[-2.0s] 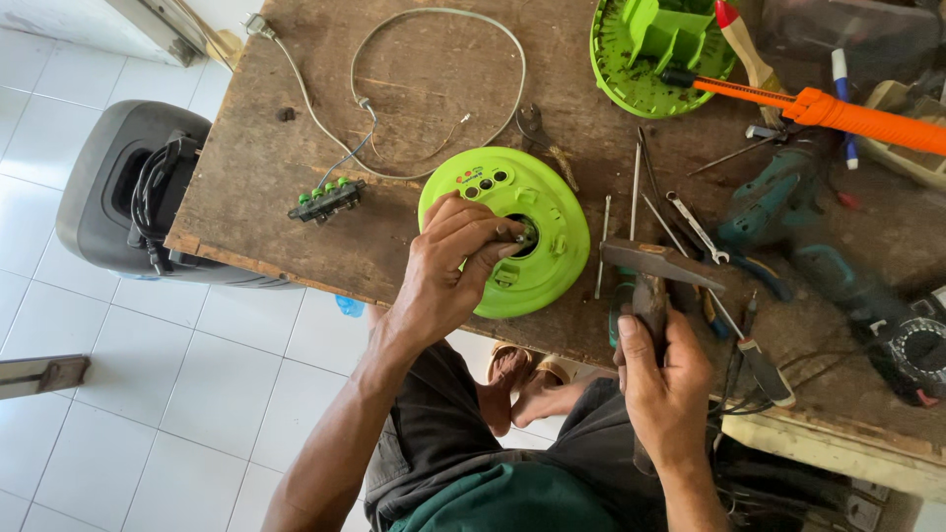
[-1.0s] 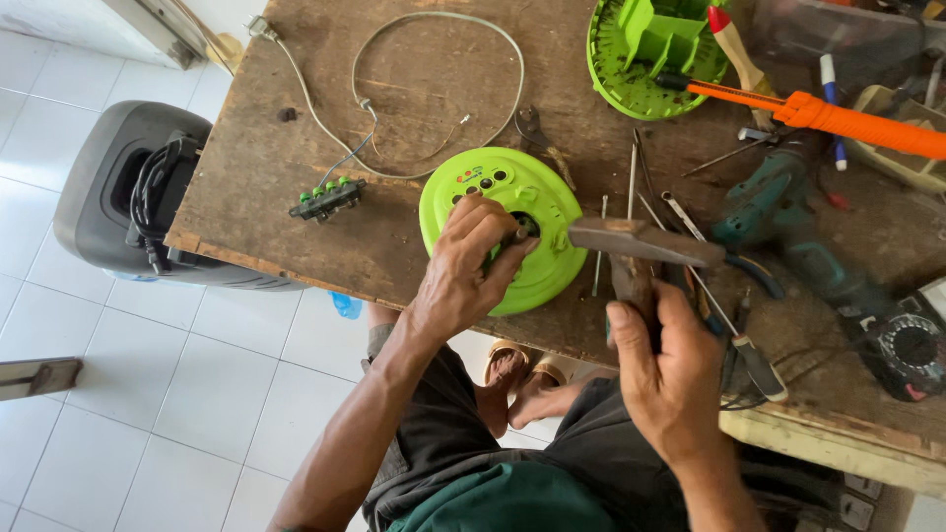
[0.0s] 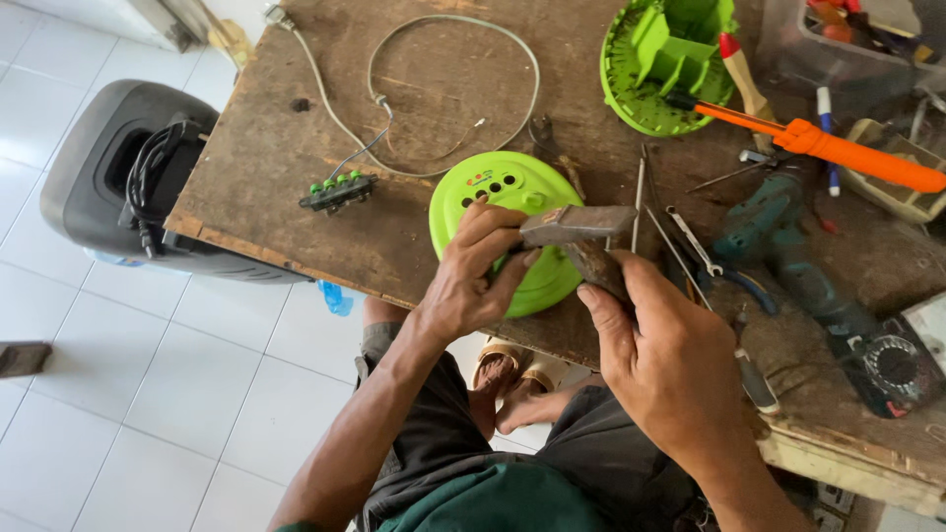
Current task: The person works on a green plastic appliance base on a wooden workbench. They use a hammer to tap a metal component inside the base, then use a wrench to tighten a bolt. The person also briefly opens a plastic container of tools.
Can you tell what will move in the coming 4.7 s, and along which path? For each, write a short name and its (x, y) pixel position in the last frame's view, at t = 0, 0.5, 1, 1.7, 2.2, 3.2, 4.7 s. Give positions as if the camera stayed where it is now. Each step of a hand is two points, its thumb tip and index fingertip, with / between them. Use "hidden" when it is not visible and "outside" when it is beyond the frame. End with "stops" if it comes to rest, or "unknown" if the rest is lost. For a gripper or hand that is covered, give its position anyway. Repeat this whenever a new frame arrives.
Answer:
wooden-handled hammer: (602, 272) (617, 272) (788, 270) (618, 273) (614, 282) (646, 224) (656, 257)
silver combination wrench: (695, 242) (695, 242) (695, 242) (695, 242) (695, 242) (695, 242) (527, 295)
left hand: (533, 252)/(530, 246) (556, 248)/(544, 248) (558, 245)/(553, 241) (566, 253)/(553, 255) (561, 255)/(551, 254) (566, 250)/(555, 243) (533, 251)/(538, 237)
right hand: (587, 295)/(604, 263) (605, 299)/(621, 260) (742, 308)/(778, 295) (605, 303)/(631, 265) (605, 308)/(631, 273) (630, 259)/(648, 212) (533, 255)/(514, 274)

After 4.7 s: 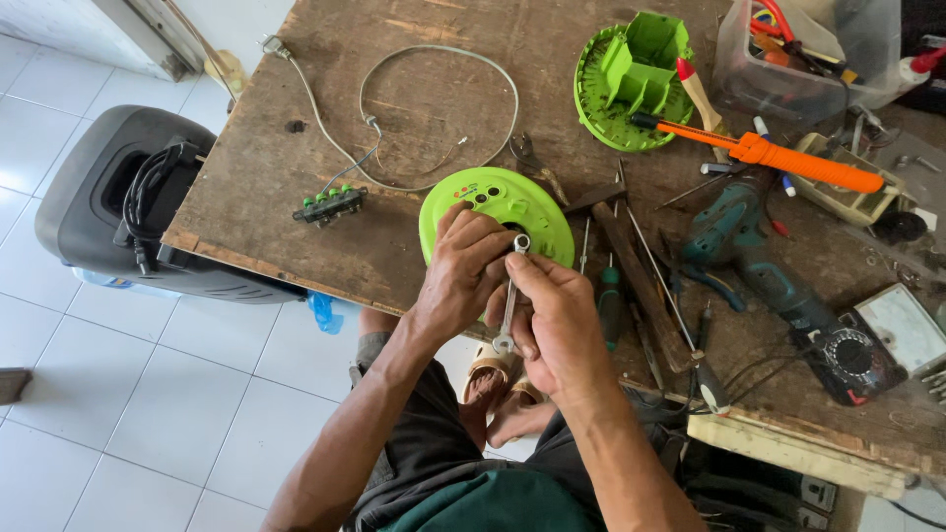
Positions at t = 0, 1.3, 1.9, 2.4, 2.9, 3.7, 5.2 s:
silver combination wrench: (511, 296) (504, 300) (475, 300) hidden hidden (474, 303) (528, 263)
left hand: (515, 254)/(520, 243) (514, 253)/(523, 244) (515, 257)/(522, 226) (514, 254)/(503, 248) (514, 250)/(495, 253) (521, 247)/(516, 236) (537, 300)/(486, 216)
right hand: (515, 257)/(498, 275) (496, 266)/(495, 285) (490, 260)/(487, 273) (498, 294)/(543, 230) (488, 295)/(540, 238) (493, 278)/(501, 222) (499, 259)/(517, 254)

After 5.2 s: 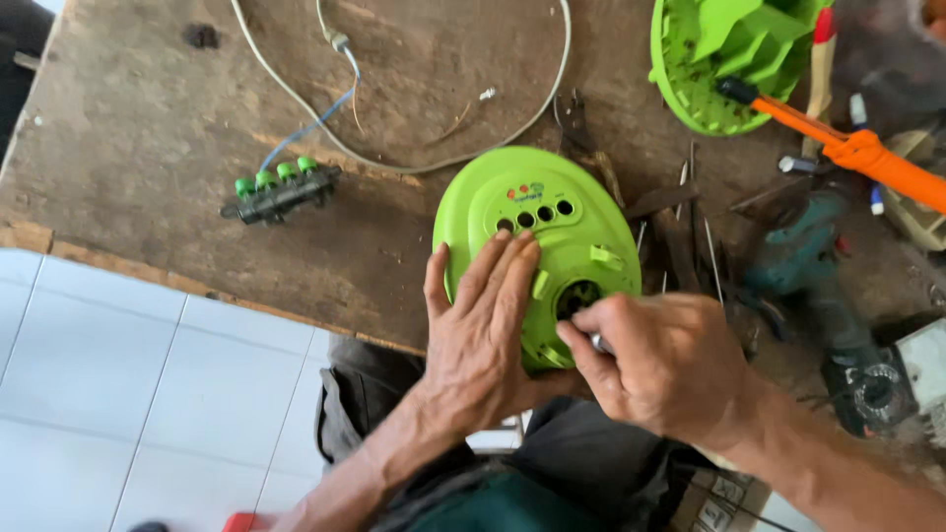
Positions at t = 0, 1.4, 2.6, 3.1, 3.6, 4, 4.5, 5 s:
silver combination wrench: (600, 343) (526, 345) (573, 289) (592, 284) (599, 289) (605, 311) (605, 291) (592, 311)
dark metal driver bit: hidden (551, 333) (589, 280) (605, 276) (612, 280) (612, 304) (644, 301) (626, 315)
green appliance base with button holes: (538, 262) (572, 342) (576, 323) stops
left hand: (596, 376)/(531, 249) (533, 378)/(533, 332) (602, 302)/(593, 272) (605, 299)/(590, 279) (604, 305)/(579, 297) (607, 314)/(598, 311) (598, 306)/(588, 299) (602, 329)/(593, 303)
right hand: (558, 333)/(587, 330) (658, 356)/(670, 301) (620, 322)/(621, 291) (623, 323)/(621, 294) (613, 330)/(611, 300) (606, 330)/(609, 310) (667, 326)/(660, 312) (653, 316)/(648, 316)

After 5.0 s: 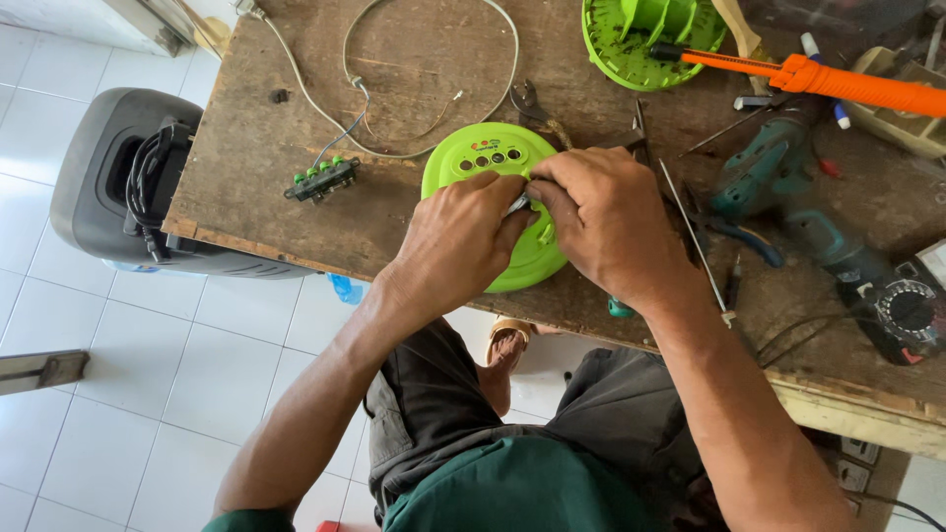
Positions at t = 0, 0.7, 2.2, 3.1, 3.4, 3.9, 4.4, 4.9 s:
left hand: (522, 216)/(518, 202) (523, 207)/(523, 196) (514, 198)/(496, 210) (536, 207)/(533, 204) (522, 190)/(525, 185) (527, 202)/(533, 191) (528, 212)/(533, 193) (527, 202)/(538, 194)
right hand: (528, 178)/(530, 183) (525, 186)/(525, 182) (484, 282)/(531, 167) (537, 193)/(544, 192) (517, 191)/(529, 189) (522, 195)/(538, 195) (656, 187)/(663, 179) (584, 231)/(596, 212)

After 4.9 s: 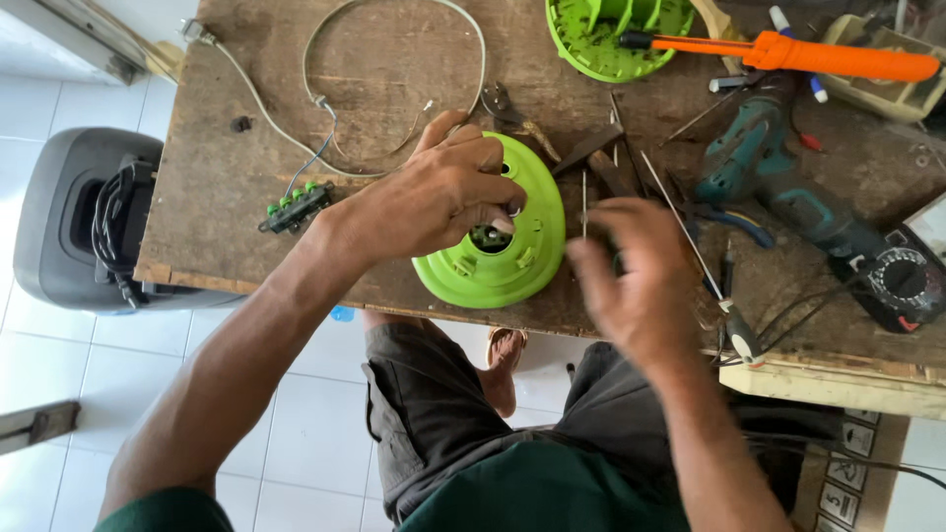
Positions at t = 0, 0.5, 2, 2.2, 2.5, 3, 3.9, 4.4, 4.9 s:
wooden-handled hammer: (613, 185) (613, 185) (684, 271) (623, 267) (602, 264) (568, 250) (613, 259) (622, 267) (642, 172)
silver combination wrench: (503, 210) (492, 178) (509, 210) (508, 212) (495, 218) hidden hidden hidden (495, 204)
dark metal driver bit: (502, 196) (498, 179) (517, 210) hidden hidden hidden hidden hidden (507, 210)
left hand: (512, 218)/(522, 207) (503, 206)/(503, 195) (498, 219)/(496, 218) (505, 216)/(502, 211) (515, 227)/(492, 219) (492, 220)/(487, 221) (503, 218)/(486, 225) (490, 208)/(491, 222) (506, 222)/(492, 218)
right hand: (574, 242)/(584, 218) (510, 268)/(528, 220) (662, 314)/(715, 239) (629, 306)/(649, 236) (613, 304)/(626, 229) (592, 318)/(596, 241) (613, 310)/(644, 246) (625, 312)/(654, 256) (642, 203)/(663, 157)

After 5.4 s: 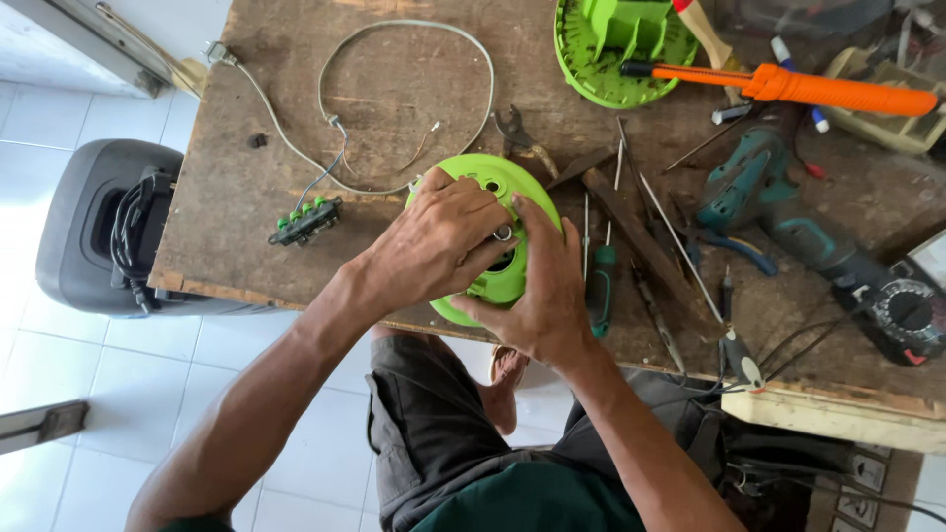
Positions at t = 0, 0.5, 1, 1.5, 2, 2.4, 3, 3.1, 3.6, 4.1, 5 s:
wooden-handled hammer: (630, 225) (630, 225) (630, 225) (630, 225) (630, 225) (630, 225) (630, 225) (630, 225) (632, 233) (659, 230) (615, 294)
silver combination wrench: (495, 231) (493, 235) (438, 206) (453, 281) (448, 262) (452, 245) (490, 228) (491, 228) (501, 245) stops
dark metal driver bit: (504, 232) (500, 234) (447, 203) (474, 280) (478, 271) (476, 255) (495, 228) (495, 228) (510, 243) stops
left hand: (512, 247)/(496, 237) (508, 240)/(501, 232) (470, 209)/(462, 215) (480, 289)/(487, 284) (469, 259)/(476, 290) (476, 250)/(481, 259) (499, 239)/(491, 231) (498, 237)/(489, 232) (506, 246)/(502, 248) (500, 250)/(494, 243) (511, 254)/(495, 245)
right hand: (449, 301)/(516, 202) (462, 303)/(520, 212) (471, 311)/(544, 213) (514, 350)/(534, 279) (520, 299)/(517, 291) (545, 289)/(543, 283) (639, 281)/(643, 273) (642, 281)/(647, 273) (633, 270)/(656, 238) (660, 264)/(685, 242) (593, 299)/(603, 254)

